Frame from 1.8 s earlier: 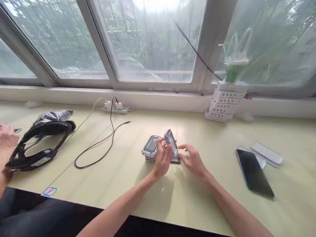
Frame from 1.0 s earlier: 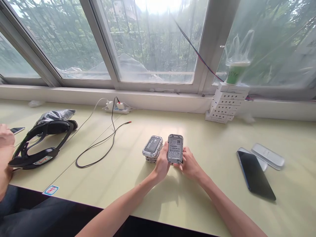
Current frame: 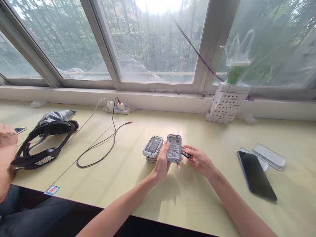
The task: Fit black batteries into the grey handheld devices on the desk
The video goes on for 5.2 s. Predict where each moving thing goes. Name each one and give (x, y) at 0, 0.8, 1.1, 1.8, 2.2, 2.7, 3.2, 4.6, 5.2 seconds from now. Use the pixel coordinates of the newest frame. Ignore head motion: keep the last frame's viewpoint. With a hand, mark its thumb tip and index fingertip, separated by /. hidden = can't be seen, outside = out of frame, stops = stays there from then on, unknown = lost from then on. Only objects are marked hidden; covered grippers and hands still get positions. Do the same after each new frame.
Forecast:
grey handheld device: (174, 148) (178, 152) (178, 153) (178, 156) (178, 156) (180, 151) (180, 153) stops
black battery: (187, 154) (188, 146) (184, 149) (183, 149) (183, 150) (183, 151) (185, 152) stops
left hand: (171, 143)/(177, 144) (186, 157)/(185, 150) (187, 157)/(185, 149) (185, 154)/(184, 150) (184, 154)/(184, 152) (182, 151)/(176, 149) (186, 160)/(176, 146) stops
right hand: (185, 149)/(183, 146) (187, 145)/(190, 138) (186, 147)/(187, 142) (185, 147)/(186, 142) (185, 146)/(186, 144) (185, 147)/(186, 141) (185, 147)/(185, 144) (194, 141)/(184, 145) (192, 142)/(188, 154)

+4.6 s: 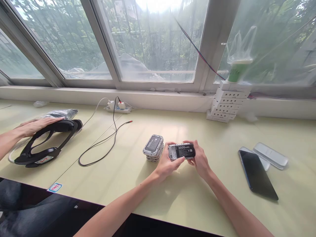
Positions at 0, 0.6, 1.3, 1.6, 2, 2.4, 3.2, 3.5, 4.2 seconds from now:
black battery: (185, 151) (185, 152) (185, 153) (185, 152) (184, 153) (183, 153) (182, 154) (182, 153) (177, 149)
left hand: (186, 157)/(177, 147) (186, 158)/(177, 147) (187, 159)/(178, 148) (187, 159)/(178, 148) (187, 159)/(178, 148) (187, 159)/(178, 148) (187, 160)/(178, 149) (187, 159)/(178, 149) (179, 149)/(172, 145)
right hand: (194, 140)/(184, 144) (192, 141)/(188, 152) (193, 141)/(189, 153) (192, 142)/(189, 154) (191, 142)/(189, 155) (191, 142)/(188, 153) (190, 142)/(187, 154) (190, 142)/(188, 154) (185, 144)/(183, 151)

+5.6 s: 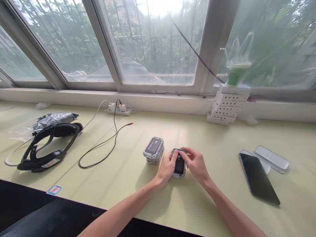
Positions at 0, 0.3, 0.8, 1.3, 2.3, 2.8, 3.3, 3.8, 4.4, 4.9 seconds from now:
grey handheld device: (179, 164) (179, 164) (183, 157) (167, 147) (153, 146) (153, 146) (153, 146) (157, 144) (171, 142) (172, 142)
black battery: (179, 164) (179, 164) (183, 156) (166, 148) (153, 145) (153, 145) (153, 145) (158, 143) (171, 140) (171, 140)
grey handheld device: (154, 147) (154, 147) (154, 147) (154, 147) (154, 147) (154, 147) (154, 147) (162, 151) (173, 148) (173, 148)
left hand: (178, 150)/(183, 153) (179, 150)/(182, 155) (186, 159)/(180, 150) (168, 156)/(168, 139) (140, 132)/(141, 138) (146, 146)/(146, 149) (144, 166)/(148, 151) (155, 164)/(161, 150) (162, 156)/(166, 148) (157, 136)/(160, 135)
right hand: (180, 152)/(179, 150) (180, 152)/(179, 152) (188, 146)/(188, 148) (186, 147)/(184, 147) (183, 150)/(182, 154) (183, 151)/(183, 156) (183, 151)/(182, 155) (184, 151)/(182, 152) (187, 147)/(186, 148) (190, 143)/(187, 146)

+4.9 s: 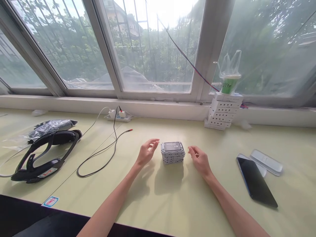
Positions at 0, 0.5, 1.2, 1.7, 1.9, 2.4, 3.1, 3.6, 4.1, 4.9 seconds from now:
grey handheld device: (172, 147) (172, 147) (178, 167) (174, 176) (173, 177) (180, 179) (185, 196) (183, 209) stops
black battery: (172, 146) (171, 145) (175, 166) (170, 173) (168, 176) (165, 180) (160, 187) (159, 196) stops
grey handheld device: (173, 154) (173, 154) (173, 154) (173, 154) (173, 154) (173, 154) (173, 154) (173, 154) (175, 151) (178, 172)
black battery: (174, 150) (174, 150) (174, 150) (174, 150) (174, 150) (174, 150) (174, 150) (174, 150) (175, 150) (175, 169)
left hand: (158, 142)/(160, 141) (171, 151)/(171, 141) (171, 169)/(173, 162) (170, 171)/(172, 167) (167, 169)/(172, 167) (170, 176)/(167, 170) (163, 176)/(155, 177) (163, 163)/(157, 158) (173, 156)/(174, 146) (176, 172)/(176, 162)
right hand: (190, 148)/(187, 151) (188, 151)/(187, 144) (173, 175)/(173, 156) (171, 184)/(168, 162) (171, 183)/(166, 166) (176, 170)/(173, 155) (177, 171)/(174, 173) (178, 172)/(180, 174) (178, 167)/(183, 174) (172, 179)/(172, 159)

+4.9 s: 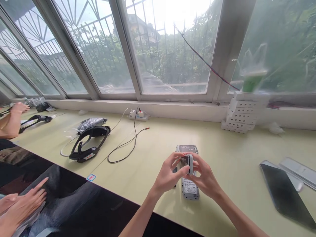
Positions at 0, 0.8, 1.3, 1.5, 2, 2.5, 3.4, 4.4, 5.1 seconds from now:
grey handheld device: (189, 164) (188, 164) (188, 165) (187, 164) (188, 166) (191, 175) (191, 182) stops
black battery: (186, 163) (185, 164) (184, 164) (184, 163) (178, 170) (172, 172) (177, 176) stops
grey handheld device: (187, 150) (187, 150) (187, 150) (187, 150) (187, 150) (187, 150) (187, 150) (187, 162) (188, 160)
black battery: (187, 149) (187, 149) (187, 149) (187, 149) (187, 149) (187, 149) (187, 148) (185, 160) (185, 160)
left hand: (188, 166)/(188, 157) (187, 166)/(188, 158) (186, 163)/(187, 159) (183, 164)/(188, 157) (180, 169)/(178, 167) (174, 162)/(171, 166) (184, 156)/(186, 146) (186, 161)/(187, 154) (177, 157)/(183, 155)
right hand: (184, 173)/(184, 155) (185, 172)/(184, 155) (185, 172)/(183, 155) (184, 171)/(182, 156) (190, 165)/(183, 158) (189, 160)/(186, 160) (191, 158)/(190, 163) (184, 171)/(184, 153) (186, 171)/(184, 152)

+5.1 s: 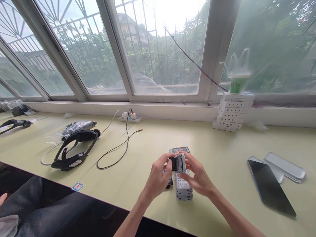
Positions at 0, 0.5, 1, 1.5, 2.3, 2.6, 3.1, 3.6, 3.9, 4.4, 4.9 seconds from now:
grey handheld device: (180, 163) (184, 162) (185, 174) (185, 182) (185, 182) (185, 182) (185, 182) (185, 182) (185, 182) (185, 182) hidden
black battery: (175, 163) (165, 161) (168, 173) (168, 177) (168, 177) (168, 177) (168, 177) (168, 177) (168, 177) (168, 177) hidden
grey handheld device: (180, 150) (180, 150) (180, 150) (180, 153) (185, 154) (183, 159) (185, 160) (185, 159) (187, 160) (184, 172) (182, 175)
black battery: (180, 149) (180, 149) (180, 149) (180, 152) (184, 154) (182, 158) (183, 159) (177, 163) (173, 157) (168, 172) (167, 173)
left hand: (170, 160)/(176, 157) (164, 157)/(162, 160) (170, 166)/(168, 165) (176, 160)/(177, 148) (183, 164)/(183, 151) (184, 157)/(184, 151) (182, 161)/(188, 152) (178, 163)/(176, 157) (169, 150)/(166, 154) (169, 164)/(167, 167) (175, 161)/(176, 150)
right hand: (179, 173)/(177, 153) (190, 154)/(183, 147) (183, 159)/(183, 160) (181, 161)/(180, 163) (187, 161)/(187, 145) (180, 169)/(182, 151) (182, 165)/(182, 151) (185, 164)/(183, 147) (192, 153)/(185, 146) (184, 158)/(181, 156) (184, 158)/(181, 158)

